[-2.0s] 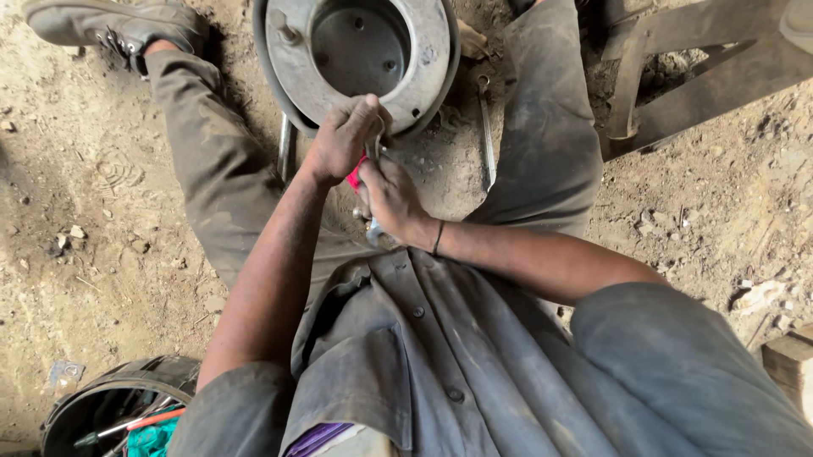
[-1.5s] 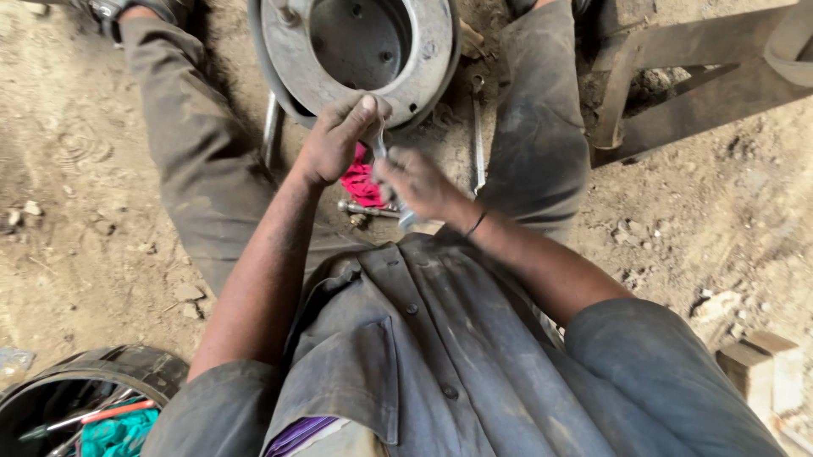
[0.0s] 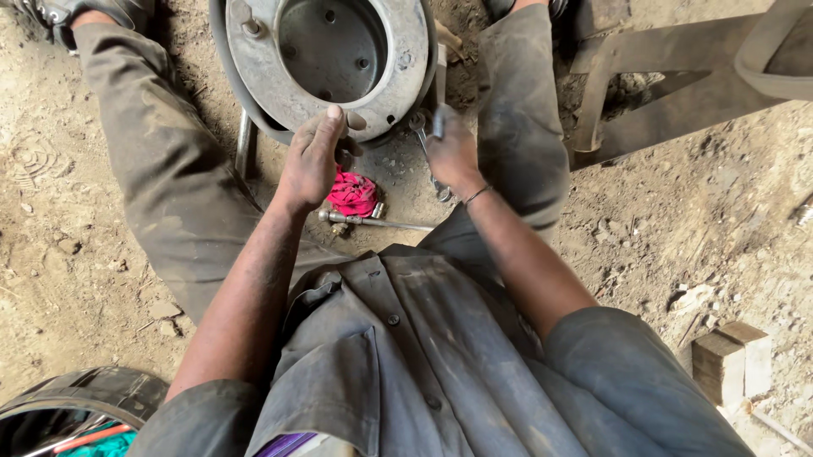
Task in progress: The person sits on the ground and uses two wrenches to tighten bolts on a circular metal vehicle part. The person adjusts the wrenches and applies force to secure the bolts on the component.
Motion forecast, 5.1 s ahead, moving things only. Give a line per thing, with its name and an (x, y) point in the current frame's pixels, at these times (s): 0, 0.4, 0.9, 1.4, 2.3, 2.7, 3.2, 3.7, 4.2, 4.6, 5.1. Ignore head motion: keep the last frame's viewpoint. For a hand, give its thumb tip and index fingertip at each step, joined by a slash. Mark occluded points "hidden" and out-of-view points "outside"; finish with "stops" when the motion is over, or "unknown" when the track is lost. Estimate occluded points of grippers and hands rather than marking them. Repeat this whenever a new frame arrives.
long ring wrench: (440, 112) (470, 118) (423, 135) (432, 123) (423, 125) (422, 190) (409, 216) (426, 119) (428, 83) (442, 178) (436, 184)
left hand: (330, 107)/(360, 128) (305, 107)/(346, 122) (319, 120)/(346, 124) (327, 116)/(341, 140) (331, 118)/(344, 131) (331, 124)/(344, 130) (336, 117)/(346, 138) (331, 111)/(343, 120) (336, 106)/(348, 125) (346, 115)/(350, 132) (344, 108)/(349, 125)
right hand: (442, 133)/(441, 119) (463, 145)/(464, 124) (458, 127)/(422, 115) (417, 123)/(424, 119) (402, 123)/(434, 138) (405, 166)/(431, 181) (394, 202)/(408, 201) (398, 109)/(442, 119) (395, 87)/(442, 87) (418, 160)/(441, 172) (397, 179)/(427, 163)

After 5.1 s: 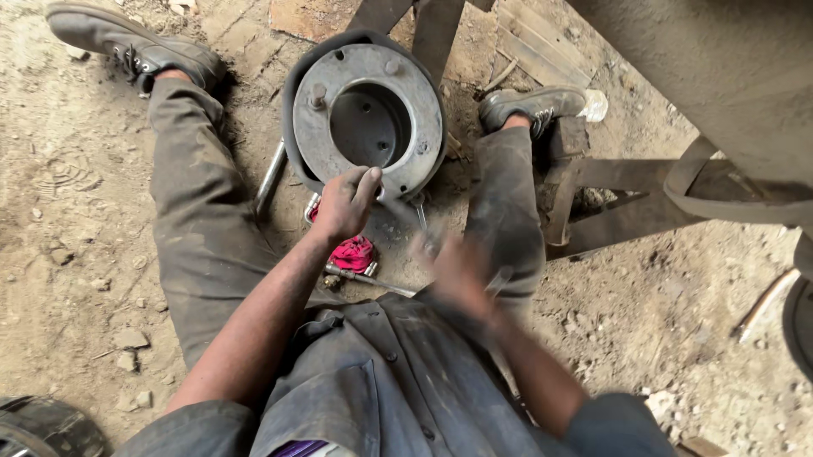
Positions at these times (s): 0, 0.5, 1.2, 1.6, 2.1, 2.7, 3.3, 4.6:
long ring wrench: (440, 239) (457, 199) (460, 199) (417, 261) (419, 258) (435, 244) (450, 214) (454, 175)
right hand: (405, 236)/(429, 231) (433, 192)/(457, 209) (439, 192)/(461, 211) (404, 259)/(419, 254) (393, 232)/(396, 249) (418, 224)/(437, 254) (422, 205)/(440, 224) (422, 171)/(454, 184)

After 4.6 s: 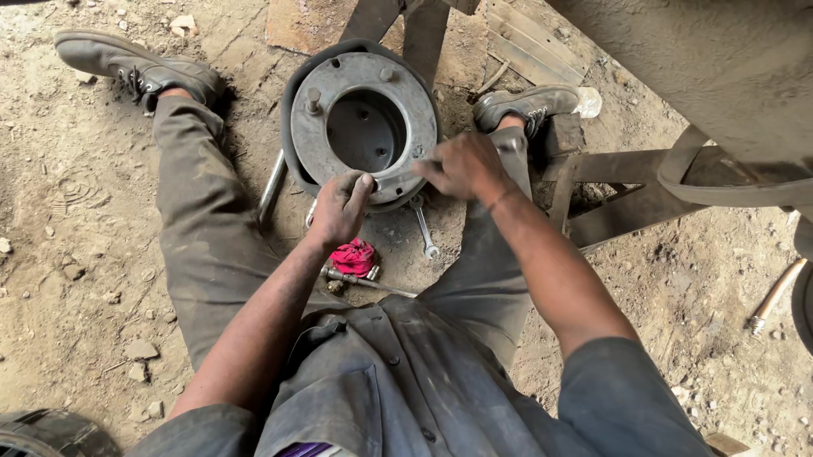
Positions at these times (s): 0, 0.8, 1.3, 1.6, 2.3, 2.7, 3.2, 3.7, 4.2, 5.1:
long ring wrench: (445, 168) (422, 228) (449, 213) (451, 185) (426, 239) (443, 217) (406, 137) (413, 125) (427, 183) (420, 244)
left hand: (368, 177)/(370, 185) (367, 173)/(368, 186) (372, 184)/(374, 197) (371, 178)/(371, 196) (365, 177)/(369, 198) (362, 187)/(366, 200) (346, 176)/(358, 197) (329, 167)/(339, 201) (336, 166)/(341, 201) (344, 165)/(337, 197)
right hand: (412, 166)/(446, 176) (406, 224)/(417, 230) (417, 202)/(429, 211) (412, 188)/(424, 184) (407, 243)/(412, 247) (413, 212)/(424, 219) (386, 161)/(411, 151) (422, 142)/(447, 123) (436, 191)/(461, 184) (420, 264)/(445, 236)

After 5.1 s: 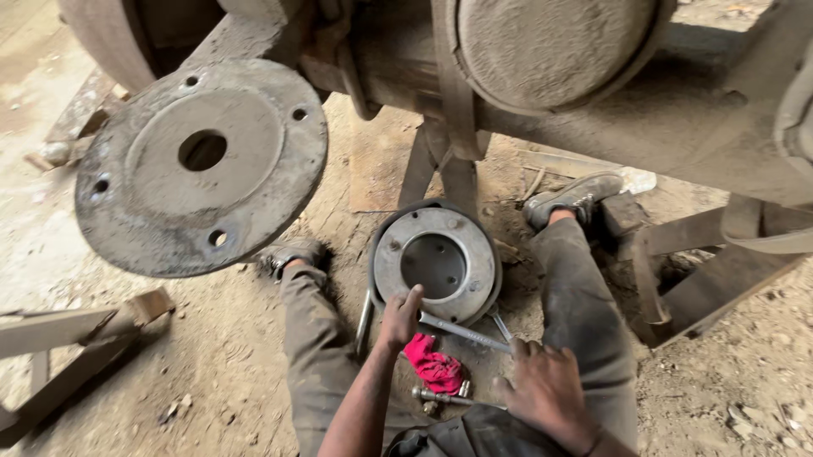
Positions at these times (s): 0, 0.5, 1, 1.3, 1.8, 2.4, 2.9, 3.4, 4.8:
long ring wrench: (493, 344) (478, 382) (493, 318) (488, 351) (489, 341) (474, 286) (490, 356) (499, 330) (494, 317)
left hand: (416, 286)/(415, 313) (431, 293)/(419, 319) (413, 289)/(421, 313) (420, 289)/(418, 318) (416, 298)/(426, 319) (407, 295)/(419, 321) (416, 291)/(418, 317) (413, 298)/(421, 315) (408, 293)/(419, 308)
right hand: (494, 363)/(513, 333) (484, 406)/(500, 410) (501, 323)/(519, 333) (480, 360)/(494, 368) (484, 350)/(496, 351) (479, 288)/(491, 274) (507, 368)/(523, 374) (516, 342)/(534, 347) (518, 332)/(530, 330)

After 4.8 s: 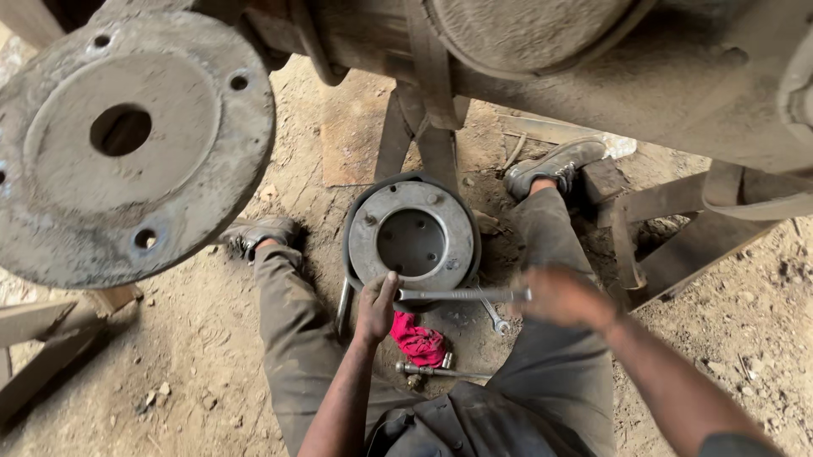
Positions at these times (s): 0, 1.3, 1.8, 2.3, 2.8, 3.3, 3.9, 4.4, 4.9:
long ring wrench: (483, 294) (443, 344) (442, 343) (431, 265) (456, 318) (459, 317) (452, 342) (467, 292) (472, 320)
left hand: (393, 273)/(405, 287) (376, 260)/(388, 287) (372, 271)/(383, 281) (366, 260)/(381, 280) (378, 263)/(396, 275) (387, 261)/(391, 289) (401, 264)/(407, 286) (392, 262)/(399, 288) (405, 273)/(412, 292)
right hand: (507, 310)/(520, 306) (459, 356)/(472, 370) (459, 365)/(470, 366) (456, 257)/(473, 256) (474, 340)/(487, 336) (482, 343)/(493, 338) (465, 368)/(473, 370) (492, 307)/(496, 298) (498, 336)/(506, 331)

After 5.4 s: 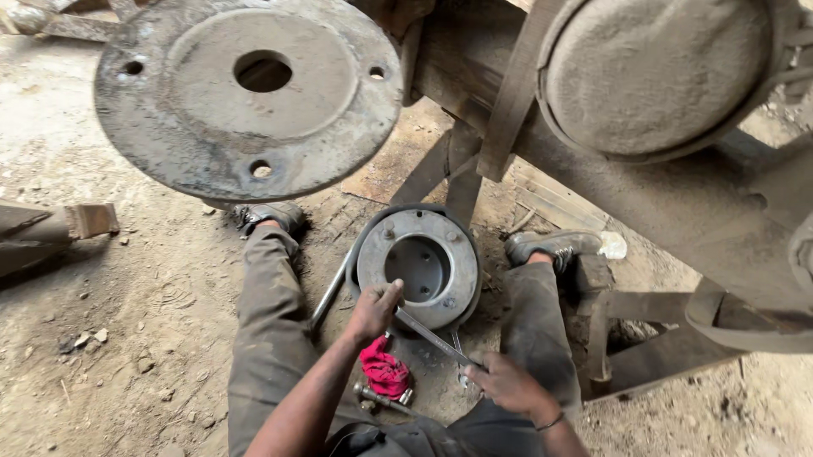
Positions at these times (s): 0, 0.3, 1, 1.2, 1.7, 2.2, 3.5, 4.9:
long ring wrench: (451, 352) (428, 361) (440, 354) (425, 360) (448, 313) (429, 339) (440, 326) (425, 341)
left hand: (400, 282)/(400, 308) (406, 281)/(401, 304) (399, 277)/(398, 298) stops
right hand: (466, 371)/(474, 370) (440, 392)/(438, 399) (446, 381)/(452, 385) (434, 386)/(443, 395) (447, 324)/(449, 320) (427, 336)/(436, 356) (434, 320)/(440, 334) (422, 342)/(427, 353)

